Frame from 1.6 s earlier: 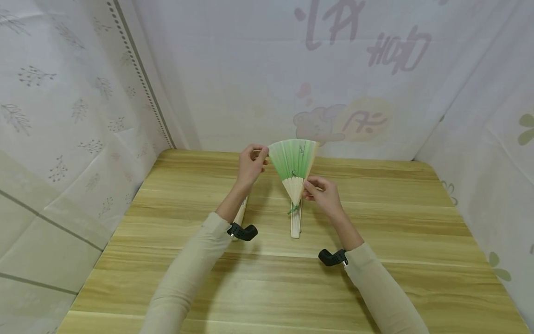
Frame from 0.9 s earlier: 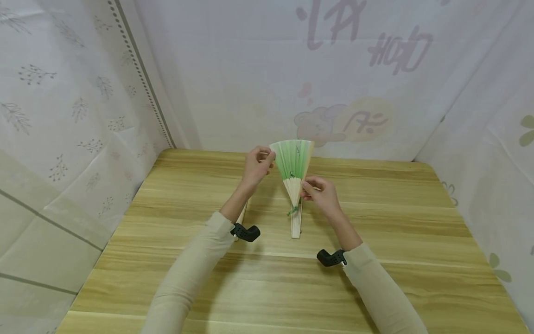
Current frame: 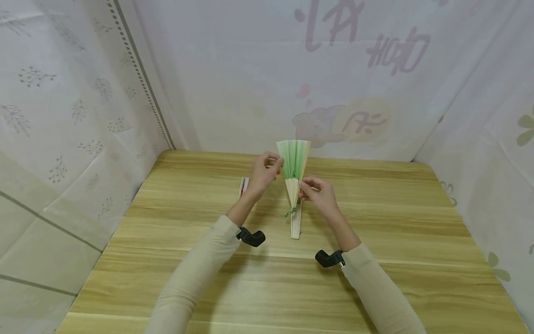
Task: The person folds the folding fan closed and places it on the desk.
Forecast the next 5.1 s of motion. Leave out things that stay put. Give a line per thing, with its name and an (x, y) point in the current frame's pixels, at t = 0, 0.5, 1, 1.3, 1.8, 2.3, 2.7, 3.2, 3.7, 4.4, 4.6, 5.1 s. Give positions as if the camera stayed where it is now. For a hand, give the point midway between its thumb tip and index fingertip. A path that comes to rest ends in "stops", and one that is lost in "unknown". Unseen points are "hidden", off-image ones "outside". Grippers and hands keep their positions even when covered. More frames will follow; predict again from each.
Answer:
left hand: (276, 160) (277, 159) (276, 160) (276, 159) (276, 159) (274, 159) (275, 161) (280, 165) (280, 169) (283, 172) stops

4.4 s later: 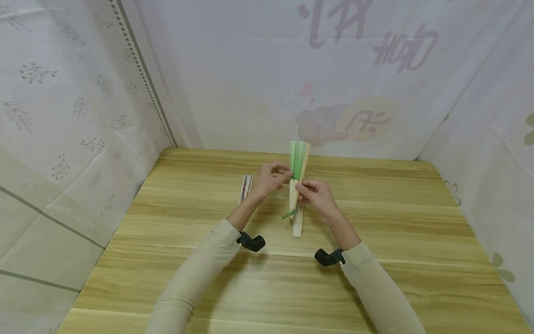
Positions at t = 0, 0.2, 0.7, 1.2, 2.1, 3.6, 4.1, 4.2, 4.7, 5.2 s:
green bamboo folding fan with tassel: (296, 179) (295, 179) (297, 181) (296, 180) (296, 181) (294, 182) (308, 188) (312, 189) (328, 194) (339, 199)
left hand: (285, 170) (285, 173) (286, 175) (288, 174) (287, 176) (285, 182) (297, 189) (302, 191) (318, 196) (330, 200)
right hand: (290, 187) (290, 188) (291, 190) (290, 189) (293, 189) (292, 186) (305, 191) (309, 192) (326, 196) (338, 201)

